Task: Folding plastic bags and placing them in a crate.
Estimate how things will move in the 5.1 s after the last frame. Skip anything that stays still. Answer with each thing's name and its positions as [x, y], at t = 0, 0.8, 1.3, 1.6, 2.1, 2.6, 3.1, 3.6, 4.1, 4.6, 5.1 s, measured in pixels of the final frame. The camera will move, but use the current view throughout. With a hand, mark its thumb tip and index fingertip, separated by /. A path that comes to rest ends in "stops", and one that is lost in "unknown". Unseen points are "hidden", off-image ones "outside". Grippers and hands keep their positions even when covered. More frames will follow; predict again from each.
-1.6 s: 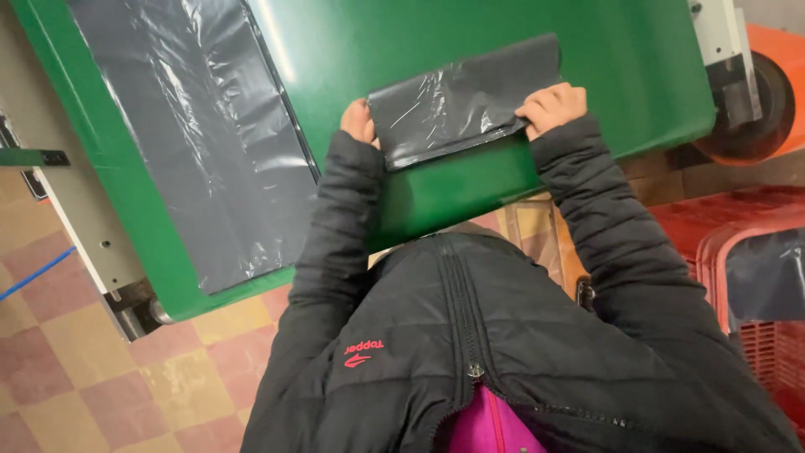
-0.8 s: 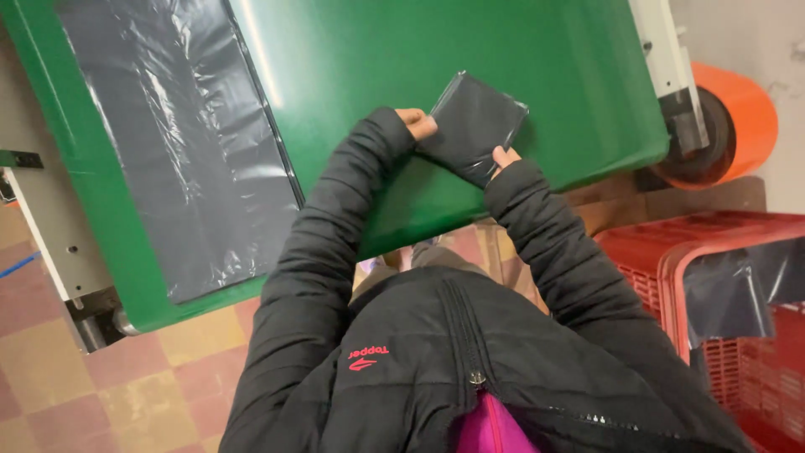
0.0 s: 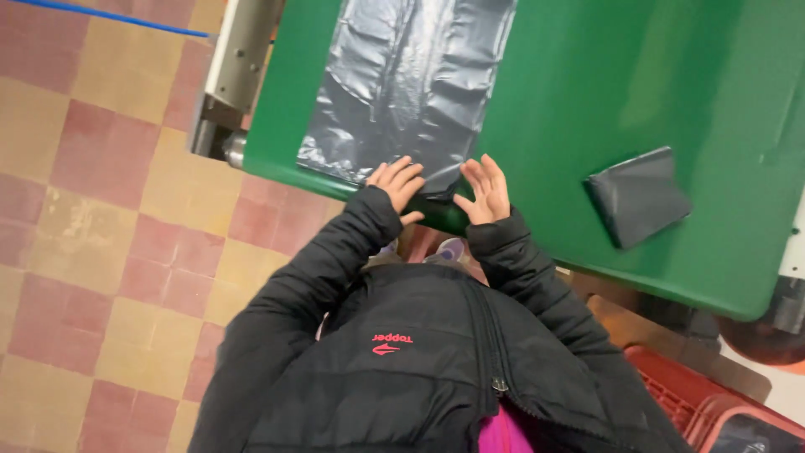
dark gray plastic bag: [409, 82] [437, 112] [432, 85] [427, 81] [417, 108] [441, 111] [479, 136] [565, 142] [545, 137] [534, 160] [658, 420]
left hand: [419, 212]/[420, 178] [359, 109]/[357, 102] outside [392, 17]/[399, 24] [325, 51]/[343, 48] [379, 144]/[382, 140] [461, 117]/[447, 113] [550, 124]/[540, 110] [544, 111]/[530, 100] [543, 150]/[560, 136] [581, 251]/[605, 236]
right hand: [492, 178]/[487, 158] [509, 162]/[510, 148] [494, 31]/outside [489, 27]/[497, 12] [467, 136]/[464, 128] [420, 156]/[415, 126] [492, 152]/[484, 142] [587, 150]/[625, 144] [573, 147]/[607, 140] [580, 168]/[636, 148] [656, 439]/[678, 442]

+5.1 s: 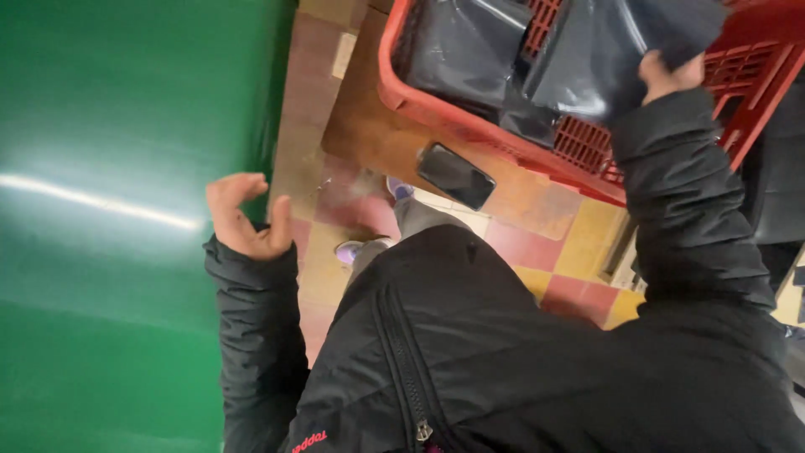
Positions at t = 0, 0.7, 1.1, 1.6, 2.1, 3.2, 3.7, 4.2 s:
dark gray plastic bag: [616, 53] [506, 115] [531, 77] [555, 107] hidden hidden hidden hidden
dark gray plastic bag: hidden hidden hidden hidden outside [2, 105] [49, 53] outside
left hand: [283, 196]/[253, 178] [287, 208]/[266, 196] [250, 226]/[232, 219] [219, 237]/[214, 251] [249, 214]/[226, 209] outside outside outside/[39, 98]
right hand: [640, 67]/[664, 33] [514, 125]/[522, 104] [498, 106]/[484, 91] [479, 61]/[463, 37] [281, 71]/[275, 49] outside unknown

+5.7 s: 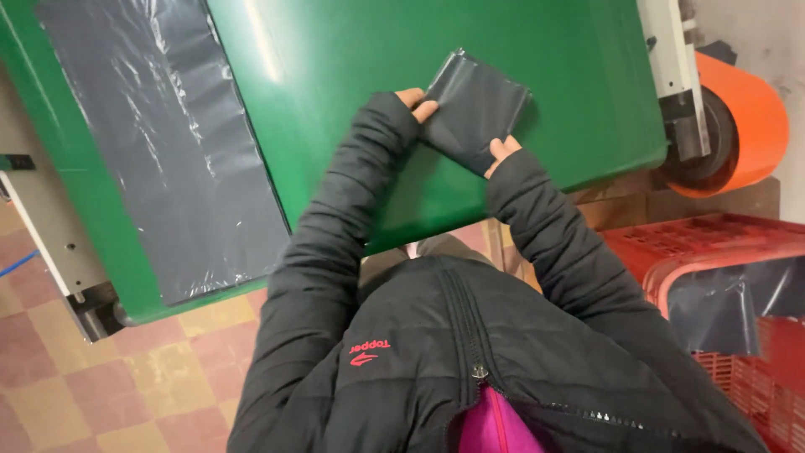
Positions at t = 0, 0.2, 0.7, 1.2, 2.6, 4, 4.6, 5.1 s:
dark gray plastic bag: [473, 111] [469, 113] [486, 179] [486, 179] [486, 179] [486, 179] hidden hidden
dark gray plastic bag: [170, 138] [170, 138] [170, 138] [186, 230] [258, 146] [346, 179] [433, 170] [432, 131]
left hand: [432, 102]/[420, 98] [431, 102]/[415, 105] [319, 275]/[280, 234] [293, 267]/[289, 256] [209, 126]/[220, 115] [307, 169]/[306, 172] [389, 172]/[374, 154] [418, 105]/[396, 86]
right hand: [494, 138]/[483, 128] [507, 141]/[498, 137] [366, 237]/[356, 206] [302, 269]/[282, 245] [291, 76]/[286, 57] [369, 200]/[361, 186] [455, 167]/[478, 146] [456, 129]/[484, 105]

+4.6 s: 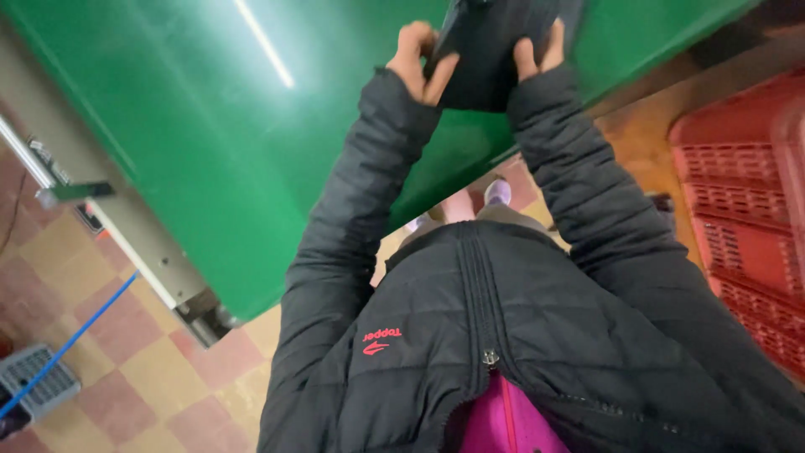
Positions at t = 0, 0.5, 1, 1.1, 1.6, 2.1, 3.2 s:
dark gray plastic bag: [497, 50] [479, 26] [440, 73] [494, 98] [732, 251] [745, 243] hidden
left hand: [449, 56]/[429, 36] outside [453, 68]/[455, 40] [518, 96]/[528, 63] [551, 163]/[555, 133] [519, 150]/[504, 146] [537, 173]/[525, 143]
right hand: [520, 48]/[545, 13] [512, 7]/outside [492, 70]/outside [540, 106]/[545, 66] [767, 266]/[781, 257] outside [683, 55]/[700, 45]

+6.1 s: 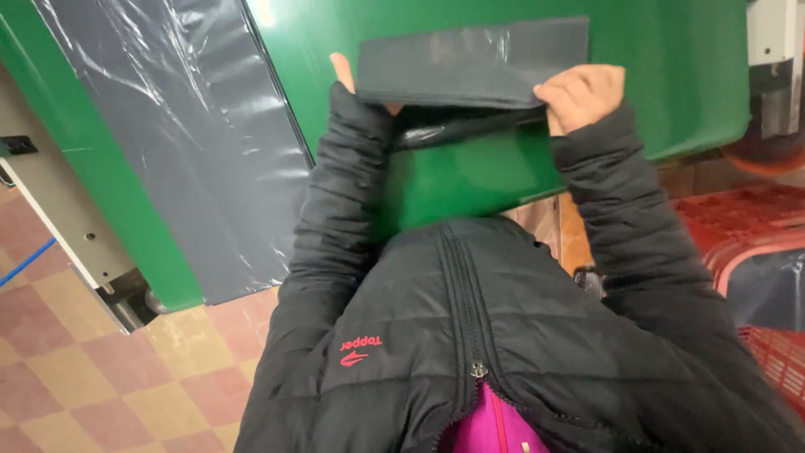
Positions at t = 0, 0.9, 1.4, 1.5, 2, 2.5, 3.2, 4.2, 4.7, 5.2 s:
dark gray plastic bag: [472, 73] [510, 65] [502, 76] [491, 122] stops
dark gray plastic bag: [189, 132] [189, 132] [189, 132] [189, 132] [196, 251] [234, 242] [257, 141] [258, 180] [340, 163] [371, 144]
left hand: [395, 72]/[407, 46] [455, 86]/[462, 94] [463, 56]/[440, 51] [449, 108]/[417, 86] [313, 262]/[298, 245] [267, 294]/[263, 283] [193, 85]/[184, 82] [254, 203]/[214, 178] [336, 214]/[338, 207] [344, 140]/[322, 127]
right hand: [552, 91]/[541, 86] [510, 128]/[497, 116] [563, 91]/[566, 72] [561, 118]/[572, 99] [335, 261]/[319, 215] [411, 241]/[408, 229] [314, 54]/[307, 9] [356, 178]/[344, 174] [361, 223]/[340, 210] [402, 159]/[409, 147]

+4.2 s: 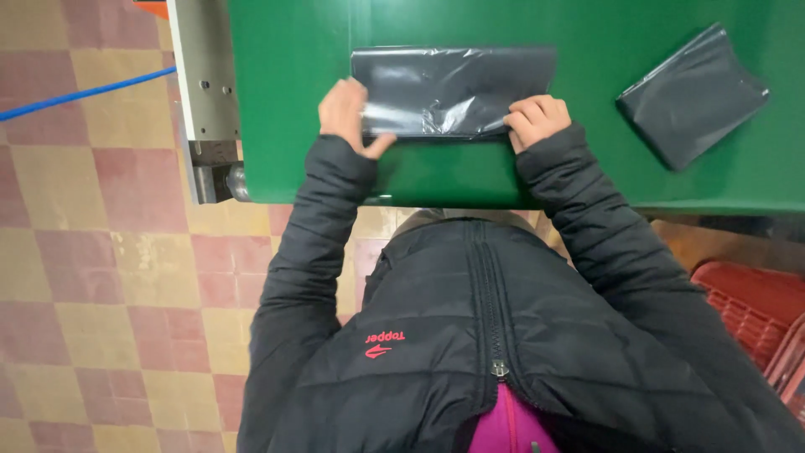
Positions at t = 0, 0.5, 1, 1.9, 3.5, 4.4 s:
dark gray plastic bag: [450, 93] [520, 103] [520, 101] [642, 70] [740, 297] outside
left hand: [386, 128]/[357, 87] [472, 164]/[471, 159] [497, 92]/[480, 72] [631, 46]/[607, 6] [623, 170]/[638, 148] [604, 151]/[611, 122]
right hand: [513, 131]/[507, 121] [474, 184]/[462, 164] [522, 134]/[529, 125] [661, 69]/[714, 44] [750, 316]/[774, 317] outside

